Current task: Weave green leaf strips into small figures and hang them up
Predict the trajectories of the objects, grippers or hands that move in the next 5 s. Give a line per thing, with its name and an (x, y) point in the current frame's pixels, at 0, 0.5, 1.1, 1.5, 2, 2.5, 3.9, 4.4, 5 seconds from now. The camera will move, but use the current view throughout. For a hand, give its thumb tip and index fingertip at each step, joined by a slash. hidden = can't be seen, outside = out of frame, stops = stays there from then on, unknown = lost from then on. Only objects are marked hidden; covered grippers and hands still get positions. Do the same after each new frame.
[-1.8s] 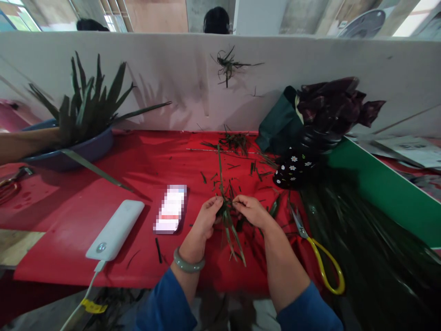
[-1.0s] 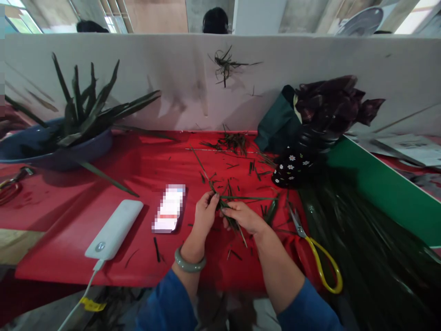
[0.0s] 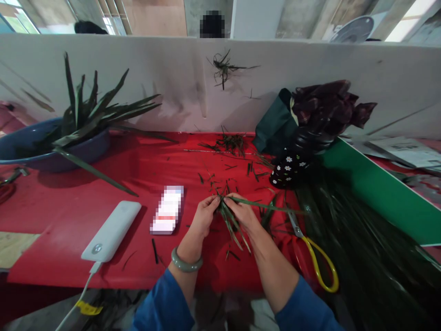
left hand: (221, 199)/(223, 199) (228, 205)/(229, 207) (223, 200)/(227, 196) (220, 200)/(224, 197) (220, 202)/(223, 203) (225, 204)/(227, 201) (219, 203)/(219, 212) (219, 199)/(218, 207) (221, 201)/(222, 198)

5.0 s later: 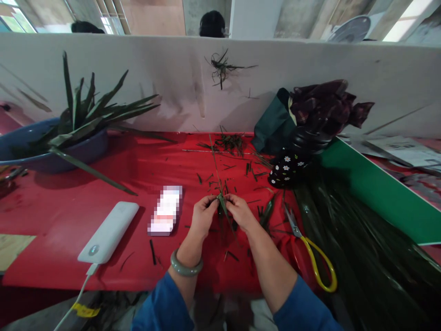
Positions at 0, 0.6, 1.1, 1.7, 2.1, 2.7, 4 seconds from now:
left hand: (219, 201)/(219, 198) (217, 201)/(218, 203) (217, 200)/(216, 205) (210, 197)/(210, 201) (211, 198)/(212, 201) (215, 201)/(217, 201) (227, 209)/(227, 210)
right hand: (222, 201)/(220, 202) (221, 201)/(223, 203) (223, 202)/(223, 198) (218, 205)/(217, 208) (220, 207)/(220, 211) (221, 202)/(220, 201) (238, 190)/(237, 189)

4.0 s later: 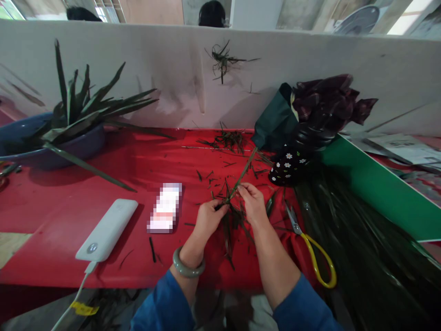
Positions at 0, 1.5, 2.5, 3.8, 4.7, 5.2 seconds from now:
green leaf-strip weaving with long loose ends: (227, 203) (226, 201) (222, 201) (227, 201) (225, 210) (207, 198)
left hand: (228, 206)/(228, 207) (223, 201)/(227, 203) (220, 198)/(221, 199) (227, 202)/(227, 196) (231, 209)/(234, 205) (204, 191)/(205, 189)
right hand: (239, 187)/(238, 186) (226, 194)/(225, 197) (230, 197)/(224, 196) (243, 184)/(242, 187) (224, 206)/(221, 205) (219, 200)/(211, 197)

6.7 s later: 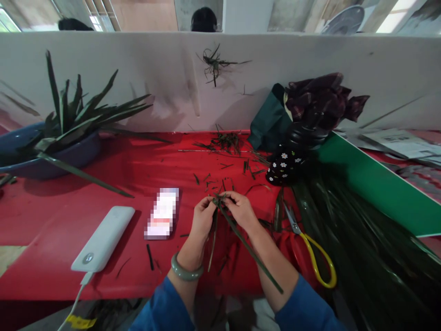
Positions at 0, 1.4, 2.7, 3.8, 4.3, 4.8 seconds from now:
left hand: (217, 202)/(218, 202) (210, 198)/(211, 195) (211, 199)/(214, 196) (214, 201)/(209, 193) (220, 208)/(218, 198) (218, 205)/(214, 198)
right hand: (224, 200)/(218, 198) (216, 205)/(209, 194) (218, 205)/(220, 208) (218, 213)/(221, 213) (222, 212)/(225, 211) (234, 206)/(234, 208)

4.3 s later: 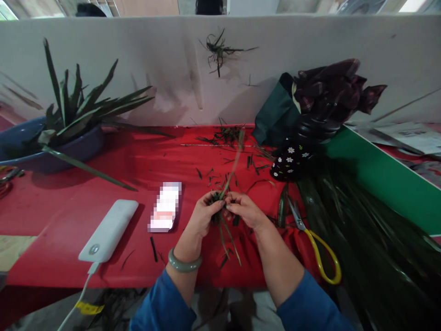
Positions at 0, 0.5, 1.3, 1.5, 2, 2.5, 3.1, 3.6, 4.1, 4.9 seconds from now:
left hand: (224, 203)/(221, 193) (221, 200)/(217, 193) (224, 202)/(222, 193) (226, 204)/(224, 193) (228, 205)/(227, 199) (228, 203)/(228, 196) (227, 201)/(227, 199) (227, 201)/(229, 203) (229, 202)/(230, 197) (229, 201)/(230, 196)
right hand: (226, 207)/(228, 206) (238, 201)/(238, 203) (244, 184)/(244, 185) (246, 182)/(246, 184) (243, 184)/(243, 186) (248, 182)/(249, 186) (245, 182)/(247, 185) (229, 193)/(227, 195) (235, 186)/(233, 189) (232, 188)/(232, 196)

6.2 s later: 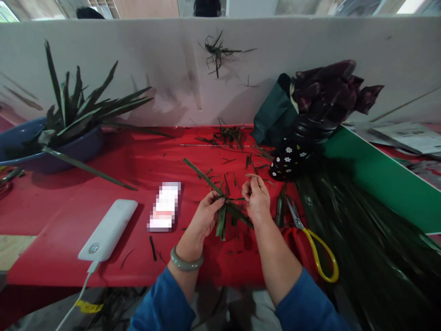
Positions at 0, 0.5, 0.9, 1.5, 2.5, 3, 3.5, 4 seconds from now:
green leaf-strip weaving with long loose ends: (225, 201) (224, 202) (227, 202) (229, 202) (220, 199) (219, 199) (223, 202) (236, 212)
left hand: (225, 200)/(225, 194) (223, 198)/(222, 196) (229, 204)/(229, 197) (227, 214)/(233, 195) (220, 194)/(220, 192) (218, 195)/(217, 194) (223, 197)/(225, 202) (238, 214)/(238, 217)
right hand: (253, 178)/(248, 178) (236, 184)/(232, 183) (227, 191)/(226, 194) (230, 189)/(230, 194) (223, 200)/(220, 199) (225, 201)/(223, 202) (269, 171)/(256, 169) (231, 189)/(232, 188)

